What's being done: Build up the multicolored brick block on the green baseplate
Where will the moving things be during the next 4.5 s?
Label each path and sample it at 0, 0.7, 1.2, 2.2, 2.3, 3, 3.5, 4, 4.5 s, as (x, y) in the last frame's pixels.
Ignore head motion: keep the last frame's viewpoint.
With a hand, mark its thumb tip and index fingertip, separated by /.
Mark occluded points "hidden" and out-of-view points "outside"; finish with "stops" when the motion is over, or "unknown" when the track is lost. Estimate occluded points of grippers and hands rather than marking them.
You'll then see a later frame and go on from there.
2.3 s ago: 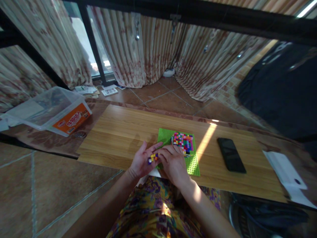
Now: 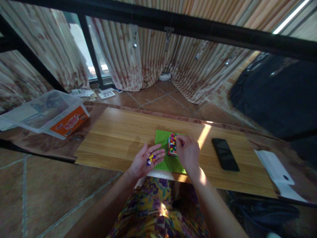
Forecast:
left hand: (148, 144)/(161, 146) (144, 142)/(160, 145) (161, 154)/(163, 153) (163, 152)/(163, 155) (163, 152)/(163, 156) (164, 152)/(164, 155) (164, 153)/(164, 155) (162, 154)/(162, 157) (162, 155)/(164, 159)
right hand: (178, 139)/(175, 139) (155, 161)/(153, 157) (163, 151)/(159, 152) (179, 138)/(177, 138) (179, 138)/(177, 137) (180, 138)/(178, 137) (181, 139)/(179, 136) (165, 155)/(160, 155) (166, 154)/(162, 155)

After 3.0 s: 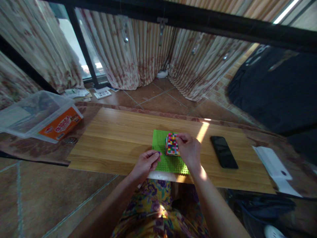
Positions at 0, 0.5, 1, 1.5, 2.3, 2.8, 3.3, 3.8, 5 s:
small purple brick: (159, 153) (159, 154) (159, 155) (160, 156) (177, 137) (177, 137) (177, 137) hidden hidden
left hand: (161, 154)/(161, 156) (161, 155)/(161, 157) (159, 155)/(160, 158) (159, 157)/(161, 160) (158, 155)/(162, 158) (158, 154)/(162, 158) (158, 154)/(162, 157) (156, 151)/(161, 156) (148, 146)/(159, 149)
right hand: (178, 138)/(176, 137) (178, 139)/(177, 136) (162, 157)/(157, 156) (163, 156)/(160, 157) (180, 138)/(177, 139) (179, 138)/(176, 138) (179, 139)/(175, 137) (180, 141)/(176, 140) (172, 152)/(168, 151)

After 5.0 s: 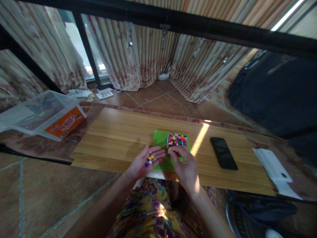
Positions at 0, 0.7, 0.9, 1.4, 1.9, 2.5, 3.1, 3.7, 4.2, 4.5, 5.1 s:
small yellow brick: (169, 150) (178, 137) (178, 138) hidden hidden hidden hidden hidden hidden hidden hidden
small yellow brick: hidden hidden hidden hidden hidden (169, 149) (182, 139) (182, 138) (181, 139) hidden hidden
right hand: (172, 151)/(168, 150) (181, 139)/(180, 138) (180, 138)/(180, 138) (181, 138)/(180, 137) (154, 157)/(152, 156) (170, 151)/(168, 149) (185, 140)/(180, 141) stops

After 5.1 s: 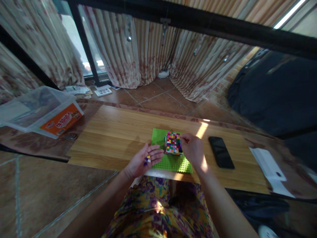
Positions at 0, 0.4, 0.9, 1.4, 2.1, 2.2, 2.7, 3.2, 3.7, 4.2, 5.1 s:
small white brick: hidden hidden hidden (163, 152) (185, 141) (186, 139) hidden hidden hidden hidden hidden
small purple brick: hidden hidden hidden (160, 152) (155, 153) (154, 152) (155, 152) (155, 151) (156, 152) (166, 146) (182, 137)
left hand: (148, 144)/(159, 147) (146, 144)/(158, 147) (144, 143)/(157, 146) (154, 149)/(159, 152) (155, 153)/(155, 154) (155, 152)/(156, 154) (155, 152)/(156, 154) (154, 152)/(156, 154) (155, 152)/(157, 154) (156, 154)/(157, 156) (155, 151)/(159, 153)
right hand: (183, 138)/(178, 138) (175, 145)/(171, 143) (149, 162)/(146, 161) (165, 154)/(162, 153) (185, 143)/(182, 142) (188, 140)/(185, 140) (183, 139)/(180, 138) (183, 136)/(183, 136) (180, 138)/(178, 137) (156, 152)/(152, 154) (184, 138)/(182, 139)

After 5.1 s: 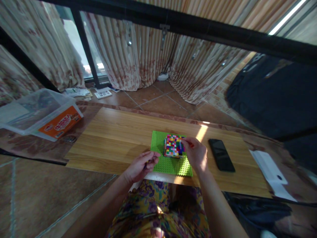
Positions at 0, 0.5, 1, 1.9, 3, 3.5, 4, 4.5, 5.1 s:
left hand: (155, 154)/(159, 156) (153, 152)/(159, 155) (147, 147)/(157, 151) stops
right hand: (184, 141)/(182, 142) (185, 140)/(184, 140) (185, 139)/(184, 140) (149, 162)/(146, 163) (185, 143)/(185, 142) (184, 142)/(185, 140) (184, 141)/(185, 140) (183, 140)/(184, 140) (164, 163)/(159, 159)

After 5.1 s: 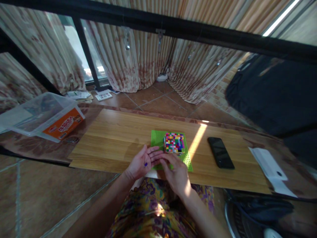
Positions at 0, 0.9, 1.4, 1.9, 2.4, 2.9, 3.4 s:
handful of small toy bricks: (146, 164) (175, 146) (175, 138) (175, 139) hidden hidden hidden
left hand: (147, 146)/(159, 148) (147, 146)/(159, 148) (148, 146)/(159, 149) (148, 147)/(159, 149) (149, 147)/(159, 149) (167, 163)/(163, 151) (166, 165)/(162, 152)
right hand: (163, 160)/(159, 157) (177, 147)/(176, 146) (177, 141)/(173, 140) (176, 141)/(173, 141) (177, 141)/(172, 141) (210, 165)/(205, 163) (220, 183)/(214, 178)

